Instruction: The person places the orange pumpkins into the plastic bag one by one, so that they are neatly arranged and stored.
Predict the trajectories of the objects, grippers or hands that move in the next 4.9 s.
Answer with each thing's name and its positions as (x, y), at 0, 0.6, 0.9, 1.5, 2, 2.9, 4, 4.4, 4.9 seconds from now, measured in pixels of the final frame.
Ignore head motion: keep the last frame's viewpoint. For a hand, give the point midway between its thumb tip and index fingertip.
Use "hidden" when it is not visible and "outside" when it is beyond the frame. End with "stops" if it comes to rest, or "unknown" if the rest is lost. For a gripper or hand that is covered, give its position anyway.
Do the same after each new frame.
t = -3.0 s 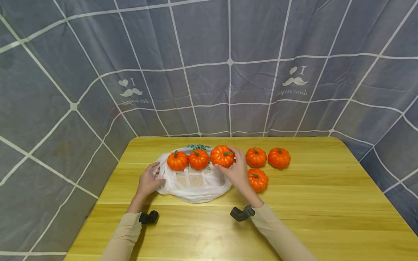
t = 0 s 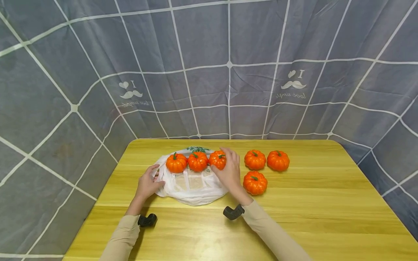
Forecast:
orange pumpkin: (255, 183) (255, 183) (255, 183) (255, 183) (255, 183) (255, 184) (252, 181) (245, 177) (224, 174)
right hand: (214, 157) (227, 159) (234, 163) (252, 173) (258, 179) (254, 183) (251, 181) (243, 177) (223, 174)

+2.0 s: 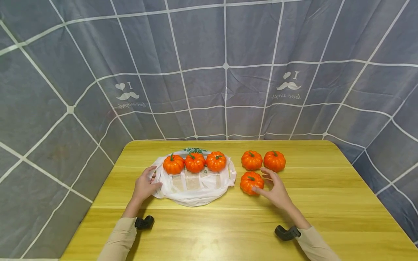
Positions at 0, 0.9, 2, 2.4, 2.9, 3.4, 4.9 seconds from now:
orange pumpkin: (252, 183) (251, 184) (249, 181) (242, 177) (221, 173) (201, 172) (178, 178)
right hand: (255, 179) (250, 184) (248, 181) (240, 178) (220, 175) (200, 173) (176, 179)

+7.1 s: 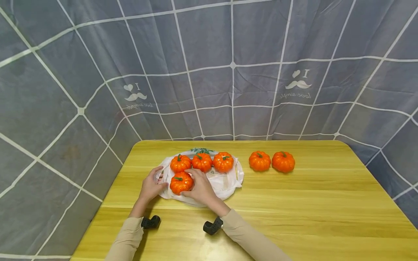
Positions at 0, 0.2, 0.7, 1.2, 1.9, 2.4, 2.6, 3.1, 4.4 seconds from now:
right hand: (181, 183) (185, 181) (203, 174) (225, 172) (257, 172) (284, 176) (291, 176) (297, 170) (285, 161)

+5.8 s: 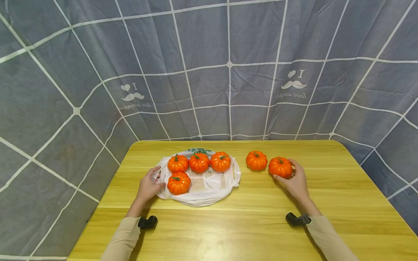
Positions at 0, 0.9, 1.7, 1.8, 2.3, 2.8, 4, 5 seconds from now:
orange pumpkin: (280, 168) (274, 174) (259, 175) (256, 175) (241, 176) (230, 176) (206, 179) (203, 181)
right hand: (280, 168) (273, 174) (258, 176) (255, 176) (240, 177) (228, 177) (205, 180) (202, 181)

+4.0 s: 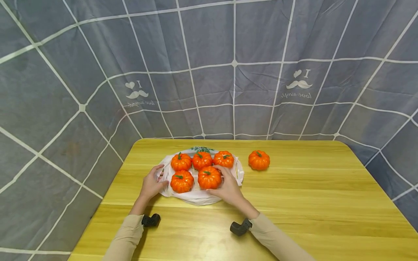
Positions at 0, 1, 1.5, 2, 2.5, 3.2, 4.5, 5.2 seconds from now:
right hand: (208, 179) (205, 180) (204, 181) (203, 181) (206, 180) (237, 169) (266, 164) (260, 159)

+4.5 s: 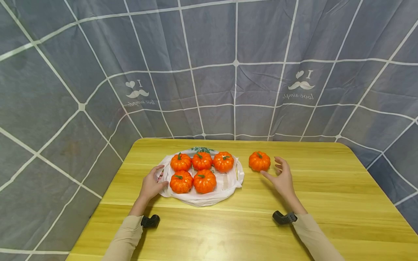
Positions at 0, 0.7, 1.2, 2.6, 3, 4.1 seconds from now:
orange pumpkin: (259, 162) (260, 162) (260, 161) (259, 165) (257, 167) (245, 170)
right hand: (267, 165) (260, 161) (259, 161) (258, 165) (256, 168) (244, 171)

